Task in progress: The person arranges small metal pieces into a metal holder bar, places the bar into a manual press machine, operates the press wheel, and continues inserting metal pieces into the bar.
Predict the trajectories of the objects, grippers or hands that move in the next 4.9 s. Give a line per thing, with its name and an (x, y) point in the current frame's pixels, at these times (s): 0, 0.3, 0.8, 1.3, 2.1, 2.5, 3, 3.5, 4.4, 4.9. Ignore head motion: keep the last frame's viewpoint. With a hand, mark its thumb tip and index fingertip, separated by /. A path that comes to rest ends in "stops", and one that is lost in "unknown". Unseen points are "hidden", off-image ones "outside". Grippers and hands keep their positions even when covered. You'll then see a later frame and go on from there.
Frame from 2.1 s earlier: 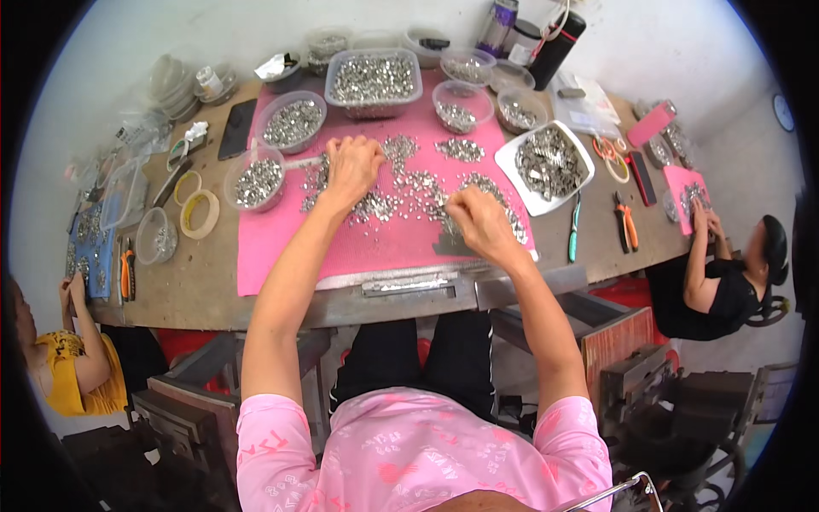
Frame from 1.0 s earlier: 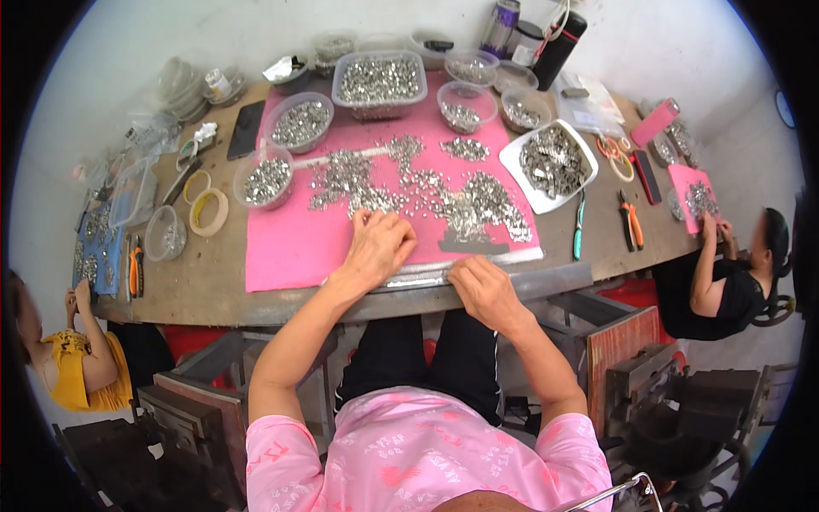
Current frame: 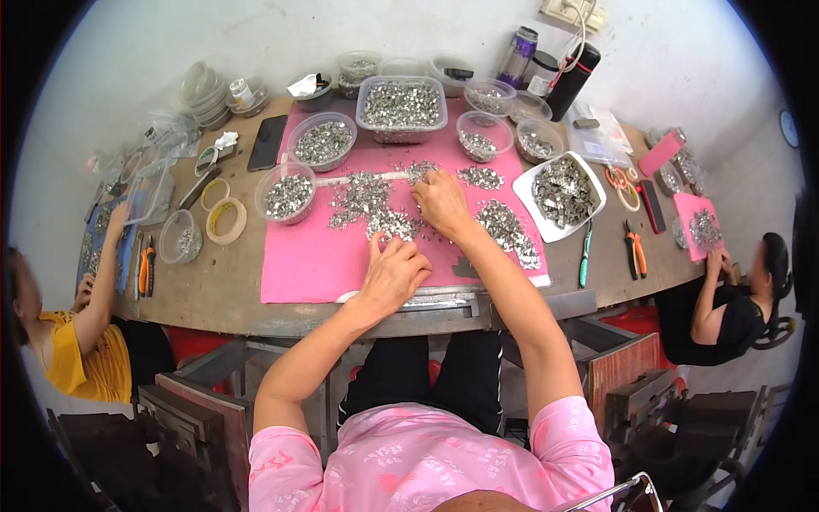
metal holder bar: (431, 303) (431, 303) (441, 299) (440, 301) (447, 298) (453, 299) (441, 302) stops
left hand: (427, 273)/(424, 269) (425, 271)/(425, 267) (437, 295)/(437, 289) (436, 295)/(435, 290) (439, 298)/(440, 294) (443, 308)/(443, 299) (436, 272)/(430, 223) (273, 447)/(414, 112) (459, 262)/(459, 257) (458, 260)/(455, 255)
right hand: (416, 191)/(416, 190) (420, 198)/(422, 194) (456, 295)/(458, 290) (451, 300)/(455, 294) (470, 289)/(466, 282) (470, 290)/(465, 283) (674, 267)/(665, 185) (702, 378)/(714, 335) (478, 263)/(479, 258) (472, 259)/(474, 256)

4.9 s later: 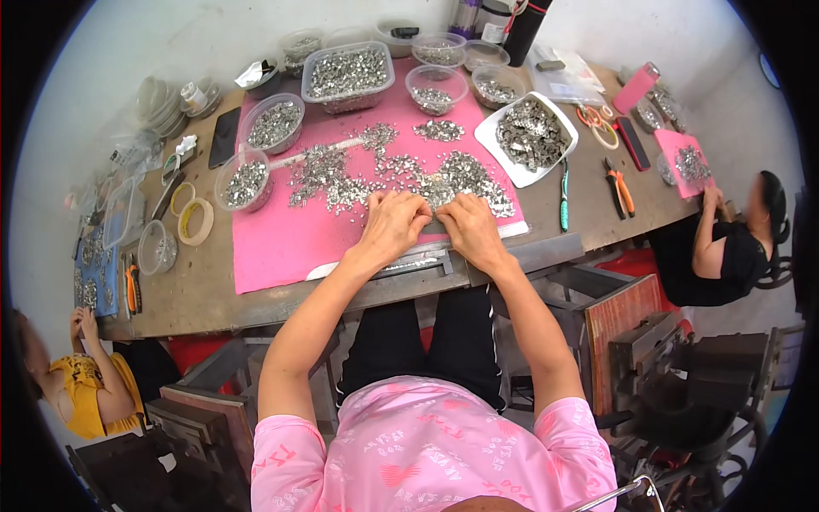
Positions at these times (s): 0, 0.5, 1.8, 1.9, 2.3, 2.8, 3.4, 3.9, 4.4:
left hand: (428, 220)/(424, 215) (421, 224)/(420, 218) (412, 230)/(413, 219) (413, 231)/(415, 219) (410, 237)/(417, 226) (417, 258)/(416, 245) (420, 262)/(428, 248) (423, 266)/(433, 256) (418, 264)/(415, 253)
right hand: (443, 217)/(444, 213) (452, 226)/(450, 222) (434, 254)/(437, 252) (434, 254)/(437, 252) (429, 256)/(433, 252) (432, 266)/(429, 255) (444, 256)/(441, 246) (463, 226)/(463, 220) (454, 223)/(458, 219)

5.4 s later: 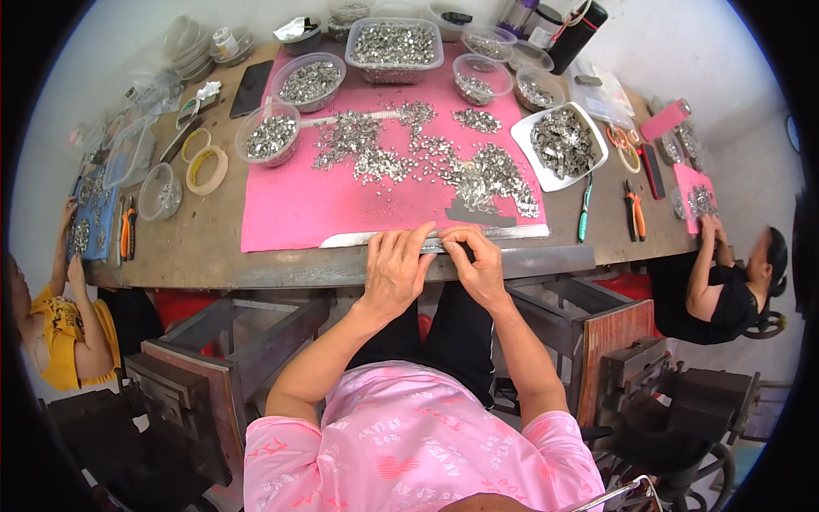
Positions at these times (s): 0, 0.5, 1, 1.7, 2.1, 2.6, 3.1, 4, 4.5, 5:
metal holder bar: (430, 246) (431, 246) (429, 247) (428, 245) (420, 248) (421, 247) (421, 248) (411, 249) (390, 248) (399, 248)
left hand: (429, 256)/(430, 222) (430, 256)/(432, 222) (430, 256)/(434, 223) (420, 245)/(424, 219) (342, 151)/(354, 131) (338, 152)/(340, 146) (379, 173)/(383, 169) (388, 218)/(385, 211) (390, 217)/(387, 213) (393, 242)/(392, 237)
right hand: (448, 243)/(447, 239) (449, 245)/(449, 241) (450, 255)/(442, 242) (451, 246)/(452, 241) (464, 231)/(463, 227) (466, 229)/(463, 226) (466, 229)/(464, 225) (423, 208)/(428, 205) (413, 245)/(415, 242) (415, 256)/(414, 249)

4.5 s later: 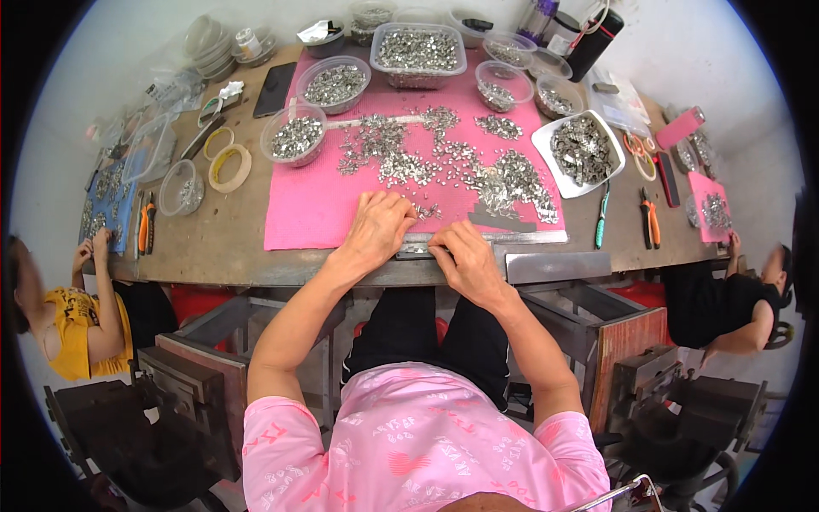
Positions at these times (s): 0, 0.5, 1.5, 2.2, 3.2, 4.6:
metal holder bar: (412, 250) (420, 250) (435, 249) (436, 251) (428, 250) (426, 248)
left hand: (413, 220)/(409, 216) (416, 244)/(415, 239) (422, 254)/(422, 246) (418, 250)/(417, 245) (419, 258)/(421, 246) (403, 223)/(403, 219)
right hand: (435, 248)/(437, 245) (437, 259)/(436, 251) (437, 216)/(441, 212) (453, 231)/(456, 228) (440, 249)/(443, 245) (450, 248)/(452, 244)

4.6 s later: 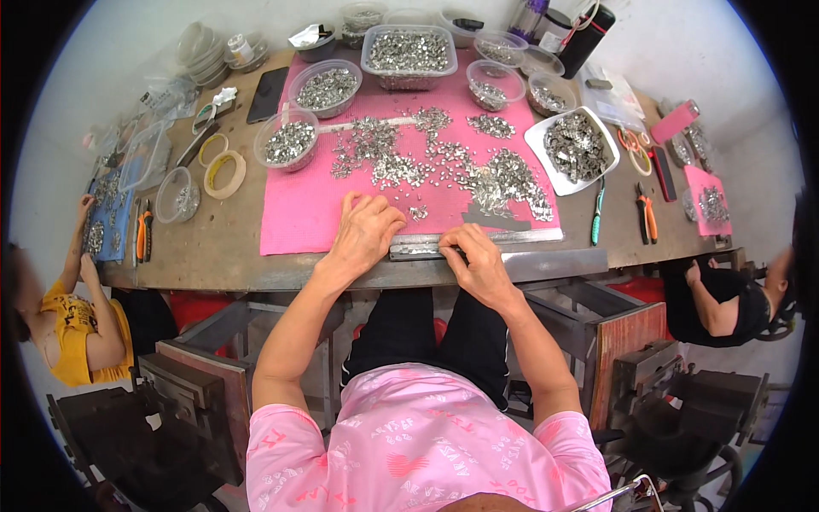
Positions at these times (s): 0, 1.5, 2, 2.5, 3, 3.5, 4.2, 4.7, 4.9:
metal holder bar: (421, 250) (442, 249) (434, 250) (423, 250) (410, 252) (435, 249) (447, 250) stops
left hand: (397, 224)/(398, 221) (428, 251)/(428, 247) (426, 254)/(423, 246) (413, 218)/(405, 214) (399, 216)/(398, 212) (421, 231)/(419, 228) (442, 249)/(440, 243) stops
right hand: (445, 249)/(447, 244) (447, 215)/(451, 213) (450, 250)/(453, 245) (447, 257)/(448, 250) (420, 221)/(426, 217) (462, 248)/(466, 243) stops

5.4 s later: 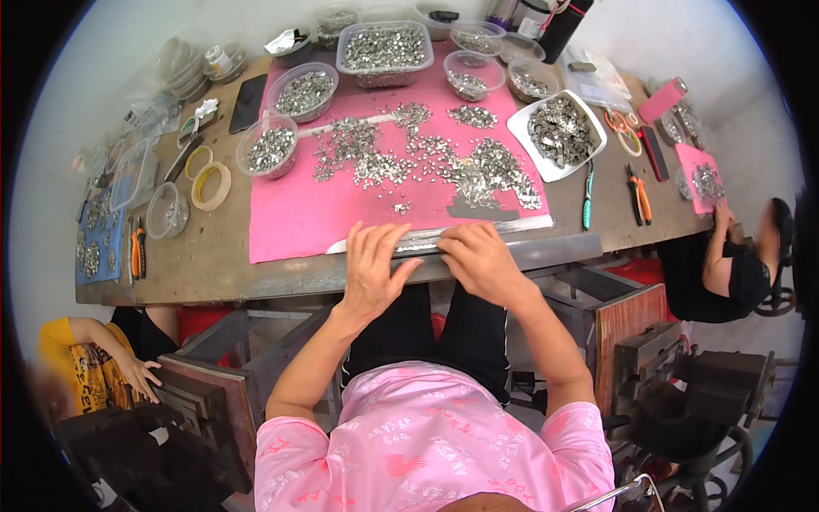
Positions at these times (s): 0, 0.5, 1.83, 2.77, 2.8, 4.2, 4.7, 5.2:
metal holder bar: (417, 244) (415, 251) (642, 360) hidden hidden (641, 378) (589, 362) (488, 339)
large dark press handwheel: (688, 458) (688, 458) (688, 458) (726, 464) (725, 465) (700, 482) (706, 466) (706, 466)
left hand: (416, 260)/(405, 224) (375, 261)/(374, 244) (650, 356)/(659, 341) unknown
right hand: (451, 257)/(445, 239) (459, 274)/(460, 242) outside outside outside unknown

